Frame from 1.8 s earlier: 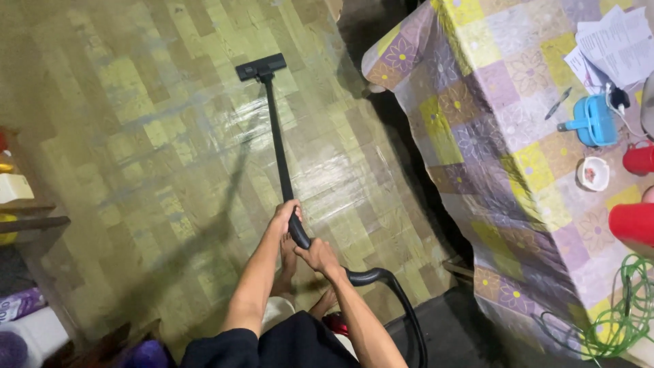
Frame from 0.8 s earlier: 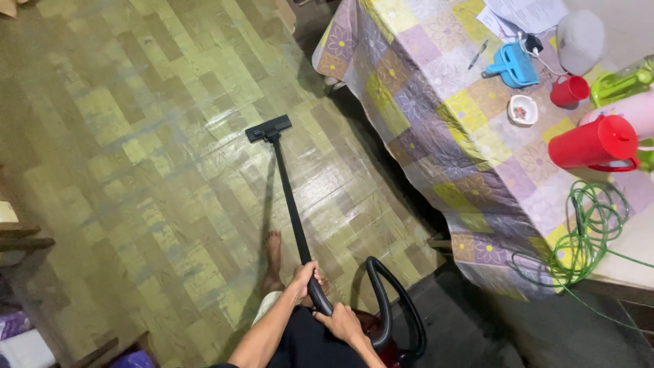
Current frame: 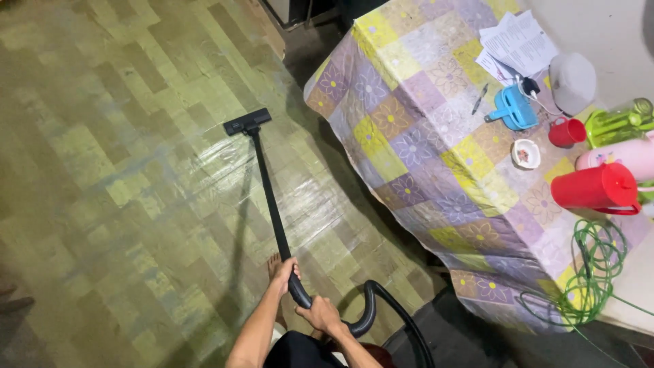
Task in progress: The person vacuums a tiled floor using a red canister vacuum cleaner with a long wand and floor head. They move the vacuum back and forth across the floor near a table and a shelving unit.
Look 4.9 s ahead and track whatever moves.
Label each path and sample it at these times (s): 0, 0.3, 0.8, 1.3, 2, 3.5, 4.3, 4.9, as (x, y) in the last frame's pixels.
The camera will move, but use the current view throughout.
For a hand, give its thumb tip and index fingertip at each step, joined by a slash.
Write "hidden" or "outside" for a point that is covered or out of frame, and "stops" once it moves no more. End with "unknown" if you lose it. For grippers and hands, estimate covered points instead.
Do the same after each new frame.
black vacuum cleaner wand with floor head and hose: (273, 208) (253, 177) (276, 205) (313, 263) (275, 194) (318, 263) (269, 154) (291, 176)
left hand: (300, 260)/(296, 264) (278, 226)/(275, 228) (306, 257)/(303, 260) (343, 321)/(338, 327) (302, 247)/(299, 250) (345, 318)/(338, 323) (294, 204)/(294, 205) (324, 226)/(320, 229)
right hand: (296, 309)/(310, 313) (271, 265)/(284, 272) (304, 302)/(321, 305) outside (298, 292)/(312, 296) outside (286, 234)/(297, 235) (324, 265)/(332, 267)

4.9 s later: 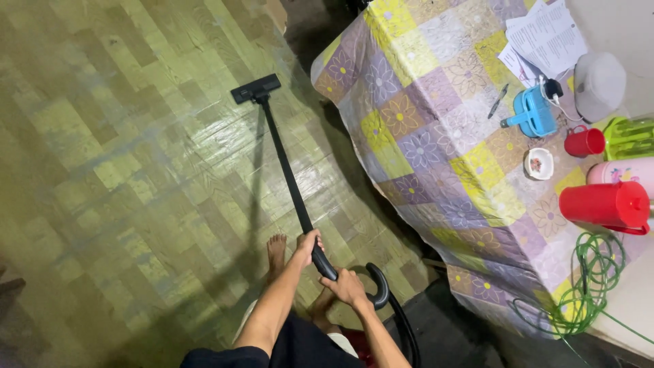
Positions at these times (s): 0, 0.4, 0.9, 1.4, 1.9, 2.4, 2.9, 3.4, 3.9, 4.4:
black vacuum cleaner wand with floor head and hose: (290, 181) (329, 227) (339, 233) (303, 160) (306, 145) (363, 225) (361, 225) (318, 143) (297, 101) (327, 158)
left hand: (322, 234)/(318, 237) (362, 278)/(357, 282) (374, 290)/(371, 293) (333, 208)/(332, 213) (341, 194)/(340, 196) (395, 267)/(390, 272) (388, 260)/(383, 263) (353, 185)/(349, 187) (331, 145)/(330, 147) (366, 207)/(363, 210)
right hand: (320, 279)/(328, 280) (368, 331)/(375, 328) (383, 342)/(387, 335) (339, 252)/(346, 252) (344, 232)/(353, 236) (404, 318)/(411, 319) (399, 316)/(415, 320) (356, 223)/(363, 231) (328, 174)/(338, 183) (368, 246)/(375, 254)

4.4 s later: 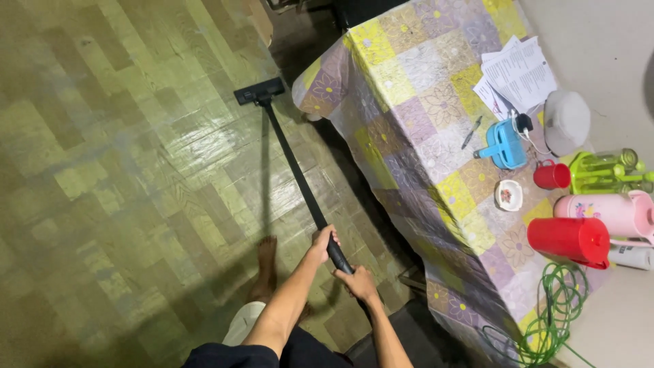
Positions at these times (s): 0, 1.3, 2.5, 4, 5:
black vacuum cleaner wand with floor head and hose: (300, 179) (317, 257) (273, 258) (221, 201) (281, 306)
left hand: (338, 230)/(335, 232) (345, 299)/(340, 302) (299, 304)/(298, 313) (255, 245)/(257, 250) (320, 356)/(320, 358)
right hand: (336, 272)/(344, 281) (348, 364)/(358, 363) (294, 365)/(313, 363) (242, 303)/(260, 307) outside

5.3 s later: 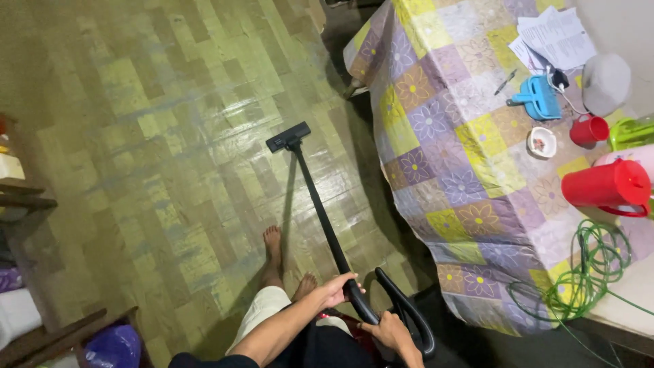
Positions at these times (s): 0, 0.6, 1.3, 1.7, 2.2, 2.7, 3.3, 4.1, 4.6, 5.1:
black vacuum cleaner wand with floor head and hose: (325, 222) (269, 149) (242, 114) (260, 164) (295, 234) (273, 204) (227, 122) (261, 193) (293, 241) (266, 204)
left hand: (359, 275)/(358, 278) (292, 193)/(295, 202) (268, 161)/(269, 169) (287, 210)/(286, 216) (325, 281)/(324, 289) (300, 247)/(300, 253) (259, 165)/(261, 174) (290, 236)/(289, 244) (327, 287)/(328, 294) (303, 239)/(299, 246)
right hand: (359, 324)/(378, 331) (289, 233)/(306, 234) (254, 193)/(273, 204) (282, 255)/(297, 257) (322, 336)/(338, 337) (297, 297)/(313, 296) (245, 198)/(262, 208) (288, 282)/(305, 283) (329, 346)/(344, 349) (290, 291)/(302, 298)

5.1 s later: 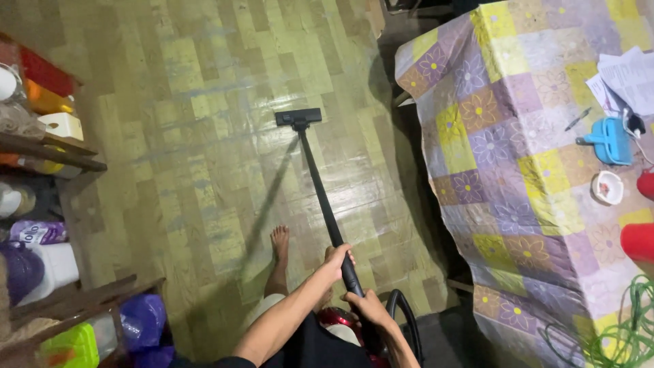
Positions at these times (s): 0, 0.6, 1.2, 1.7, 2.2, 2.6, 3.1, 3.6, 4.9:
black vacuum cleaner wand with floor head and hose: (325, 205) (295, 121) (301, 161) (321, 222) (302, 185) (277, 134) (274, 131) (295, 194) (250, 109)
left hand: (352, 245)/(349, 252) (320, 158)/(320, 165) (324, 195)/(321, 199) (345, 253)/(344, 261) (327, 217)/(325, 224) (301, 170)/(302, 177) (297, 169)/(298, 176) (319, 230)/(318, 237) (277, 143)/(277, 150)
right hand: (342, 297)/(354, 306) (306, 199)/(311, 207) (313, 243)/(319, 253) (345, 316)/(356, 311) (325, 270)/(332, 263) (291, 213)/(303, 208) (288, 215)/(301, 210) (315, 283)/(325, 274) (266, 184)/(279, 180)

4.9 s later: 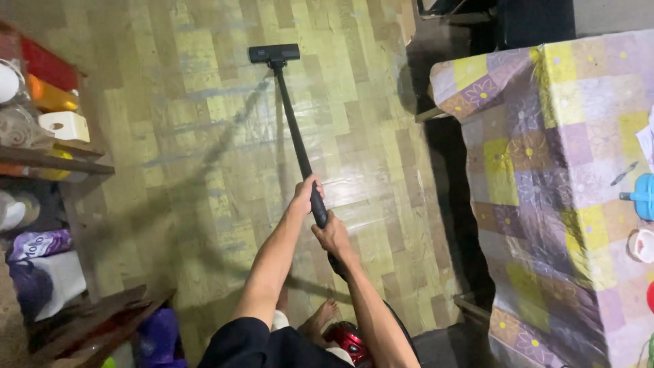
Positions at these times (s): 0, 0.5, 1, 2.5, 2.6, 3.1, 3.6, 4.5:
black vacuum cleaner wand with floor head and hose: (297, 141) (297, 173) (312, 250) (266, 157) (268, 161) (291, 228) (301, 269) (248, 165)
left hand: (321, 177)/(320, 184) (321, 213)/(318, 224) (333, 284)/(332, 294) (293, 194)/(291, 202) (293, 197)/(292, 207) (317, 266)/(317, 274) (327, 304)/(327, 315) (274, 204)/(277, 213)
right hand: (312, 227)/(323, 220) (315, 270)/(324, 261) (330, 345)/(340, 333) (290, 247)/(299, 237) (292, 253)/(302, 242) (321, 328)/(328, 316) outside/(336, 350) (269, 261)/(280, 252)

